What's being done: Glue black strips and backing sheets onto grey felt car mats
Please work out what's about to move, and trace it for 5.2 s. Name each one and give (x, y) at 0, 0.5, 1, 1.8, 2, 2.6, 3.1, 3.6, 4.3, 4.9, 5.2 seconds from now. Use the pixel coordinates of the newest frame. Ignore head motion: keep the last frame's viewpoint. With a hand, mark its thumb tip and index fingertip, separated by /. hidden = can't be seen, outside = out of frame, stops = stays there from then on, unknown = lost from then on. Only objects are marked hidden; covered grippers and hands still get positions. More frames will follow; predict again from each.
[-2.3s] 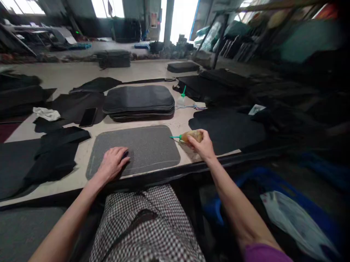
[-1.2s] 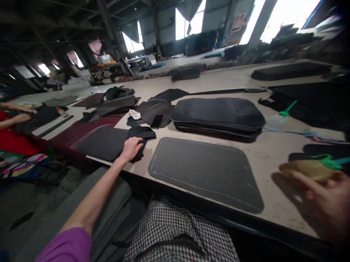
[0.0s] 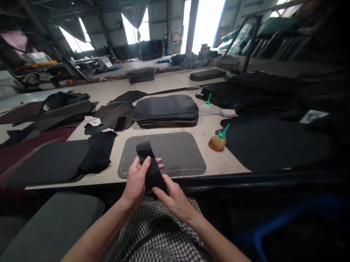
black fabric strip: (150, 167) (175, 181) (180, 157) (180, 154) (179, 153) (177, 153) stops
black fabric strip: hidden hidden hidden hidden hidden hidden (100, 140) (100, 140) (91, 138) (144, 183) (149, 187)
left hand: (151, 157)/(151, 155) (168, 149)/(166, 153) (175, 134)/(173, 135) (176, 134)/(174, 134) (176, 134)/(175, 135) (177, 139)/(175, 137) (158, 134)/(160, 130) (106, 152)/(107, 154) (89, 133)/(92, 135) (146, 181)/(149, 181) (140, 172)/(140, 174)
right hand: (155, 189)/(153, 179) (185, 191)/(179, 192) (190, 170)/(188, 168) (188, 167)/(189, 166) (187, 168)/(188, 166) (184, 171)/(182, 170) (185, 172)/(181, 171) (177, 171)/(175, 169) (175, 178)/(172, 173) (142, 188)/(139, 185) (143, 179)/(143, 180)

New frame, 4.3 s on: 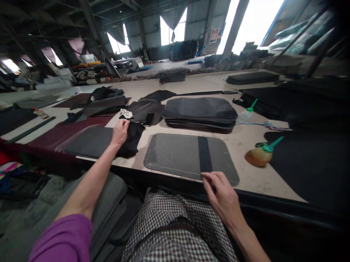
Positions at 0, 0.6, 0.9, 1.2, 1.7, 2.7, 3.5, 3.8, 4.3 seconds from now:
black fabric strip: (129, 127) (175, 176) (177, 183) (171, 168) (169, 153) stops
left hand: (129, 123)/(130, 125) (177, 175)/(178, 177) (170, 165)/(168, 168) (166, 145)/(165, 148) (170, 134)/(169, 135) (170, 137)/(170, 137) (170, 138)/(170, 138) (170, 136)/(170, 136) (164, 133)/(166, 132)
right hand: (206, 180)/(202, 175) (175, 180)/(172, 177) (172, 173)/(171, 174) (175, 172)/(175, 163) (170, 162)/(171, 160) (165, 165)/(167, 163) unknown

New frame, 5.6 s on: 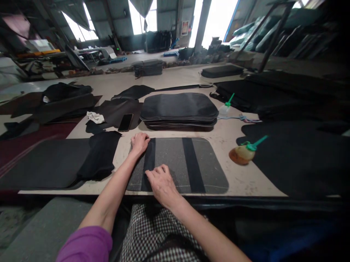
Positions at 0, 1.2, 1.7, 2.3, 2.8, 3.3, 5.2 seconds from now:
black backing sheet with printed lettering: (301, 159) (301, 159) (301, 159) (301, 159) (307, 162) (313, 164) (255, 219)
left hand: (148, 139)/(148, 139) (148, 139)/(147, 134) (149, 136)/(147, 133) (178, 144)/(176, 138) (244, 187)/(243, 182) (253, 195)/(250, 192) unknown
right hand: (152, 178)/(148, 177) (153, 175)/(151, 169) (268, 202)/(258, 193) (295, 189)/(287, 192) (312, 208)/(294, 193) (326, 200)/(317, 197) outside/(271, 257)

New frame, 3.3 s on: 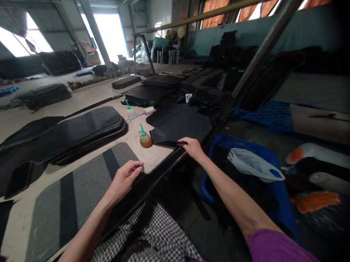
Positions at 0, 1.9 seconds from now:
black backing sheet with printed lettering: (178, 125) (149, 183)
right hand: (180, 143)/(178, 144) (146, 219)/(136, 206)

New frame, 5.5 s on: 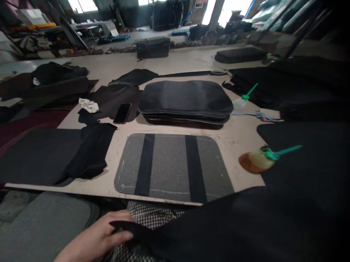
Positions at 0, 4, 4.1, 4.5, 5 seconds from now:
black backing sheet with printed lettering: (246, 229) (173, 164) (173, 164) (173, 164) (168, 163)
left hand: (131, 235)/(136, 238) (127, 163)/(124, 151) (127, 163)/(123, 151) (126, 163)/(122, 150) (130, 165)/(132, 155)

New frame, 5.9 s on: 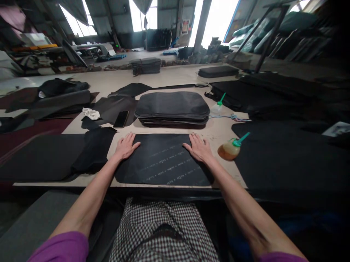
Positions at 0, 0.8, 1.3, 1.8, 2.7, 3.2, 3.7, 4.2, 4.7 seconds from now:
black backing sheet with printed lettering: (164, 159) (164, 159) (164, 160) (165, 162) (172, 105) (172, 108) stops
left hand: (139, 143)/(135, 135) (134, 172)/(131, 157) (140, 139)/(136, 133) (133, 135)/(129, 135) (134, 92)/(132, 94) (106, 128)/(105, 126) (74, 166)/(75, 162) (70, 172)/(73, 165) (75, 178)/(73, 166)
right hand: (186, 143)/(191, 135) (187, 163)/(192, 151) (191, 142)/(194, 135) (196, 140)/(197, 140) (215, 91)/(214, 90) (190, 157)/(187, 151) (187, 165)/(185, 158) stops

